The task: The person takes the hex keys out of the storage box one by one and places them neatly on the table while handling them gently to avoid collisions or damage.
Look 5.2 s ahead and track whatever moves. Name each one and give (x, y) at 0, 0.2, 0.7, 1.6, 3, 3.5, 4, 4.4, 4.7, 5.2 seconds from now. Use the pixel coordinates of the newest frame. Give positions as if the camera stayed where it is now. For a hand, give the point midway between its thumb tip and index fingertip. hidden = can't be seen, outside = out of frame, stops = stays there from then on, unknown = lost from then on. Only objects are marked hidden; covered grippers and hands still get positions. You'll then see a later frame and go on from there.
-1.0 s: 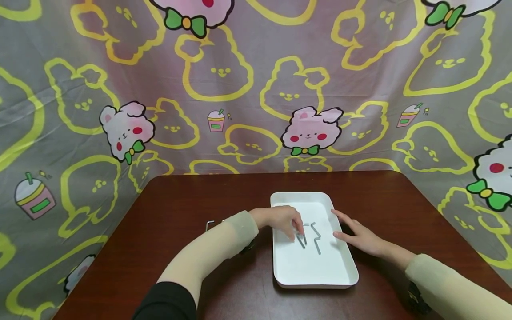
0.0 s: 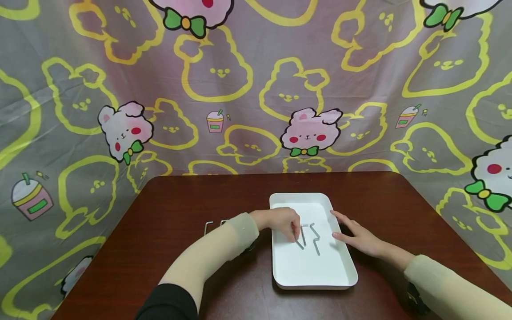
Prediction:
small silver hex key: (299, 244) (299, 245) (299, 245) (294, 242) (264, 210) (254, 208) (244, 216) (242, 225) stops
left hand: (295, 240) (295, 240) (293, 241) (286, 238) (258, 210) (248, 209) (240, 218) (238, 226) (239, 228) (240, 223)

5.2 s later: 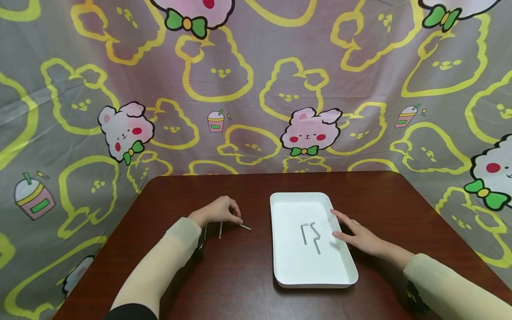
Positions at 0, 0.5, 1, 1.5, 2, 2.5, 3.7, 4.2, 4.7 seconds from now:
left hand: (240, 223) (241, 222) (242, 222) (243, 220) (260, 209) (283, 210) (305, 222) (304, 227) (302, 229)

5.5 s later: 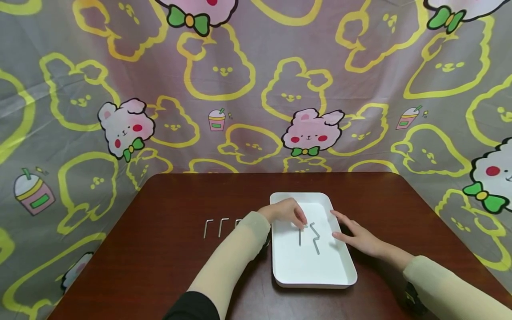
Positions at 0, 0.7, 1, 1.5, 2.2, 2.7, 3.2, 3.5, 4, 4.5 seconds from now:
long silver hex key: (300, 236) (297, 236) (296, 237) (298, 234) (300, 232) (301, 230) (291, 228) (279, 222) (262, 218) (247, 224)
left hand: (305, 227) (303, 228) (302, 229) (304, 225) (306, 222) (307, 221) (295, 218) (282, 211) (263, 207) (248, 213)

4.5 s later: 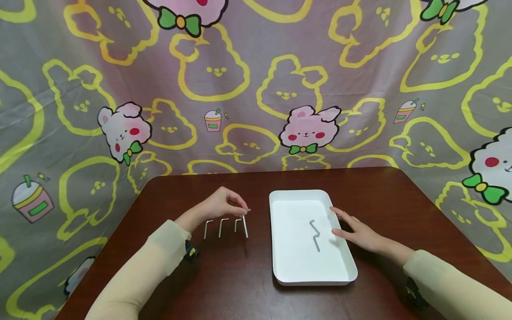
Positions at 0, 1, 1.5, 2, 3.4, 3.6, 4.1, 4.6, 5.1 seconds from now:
long silver hex key: (245, 224) (218, 243) (203, 256) stops
left hand: (246, 213) (218, 232) (205, 245) (203, 247) (205, 236) (209, 227) (233, 219) (258, 208) (281, 199)

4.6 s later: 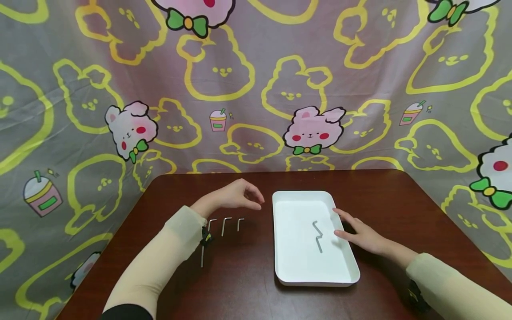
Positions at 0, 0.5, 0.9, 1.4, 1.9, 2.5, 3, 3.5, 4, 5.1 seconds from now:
left hand: (262, 207) (284, 199) (298, 199) (313, 211) (318, 208) (315, 224) (318, 223) (318, 224) stops

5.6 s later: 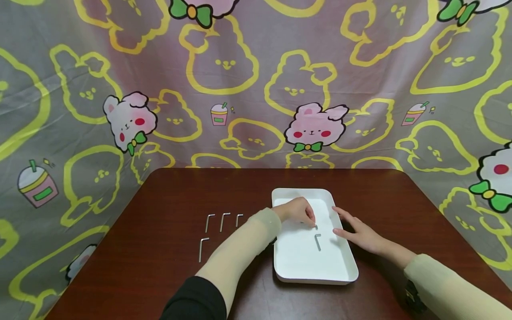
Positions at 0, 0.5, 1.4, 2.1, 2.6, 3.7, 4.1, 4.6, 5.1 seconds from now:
medium silver hex key: (311, 225) (312, 221) (311, 212) (300, 210) (286, 212) (231, 211) (222, 219) (219, 232) (219, 239)
left hand: (313, 226) (315, 221) (318, 213) (308, 211) (294, 211) (235, 207) (223, 215) (221, 226) (220, 234)

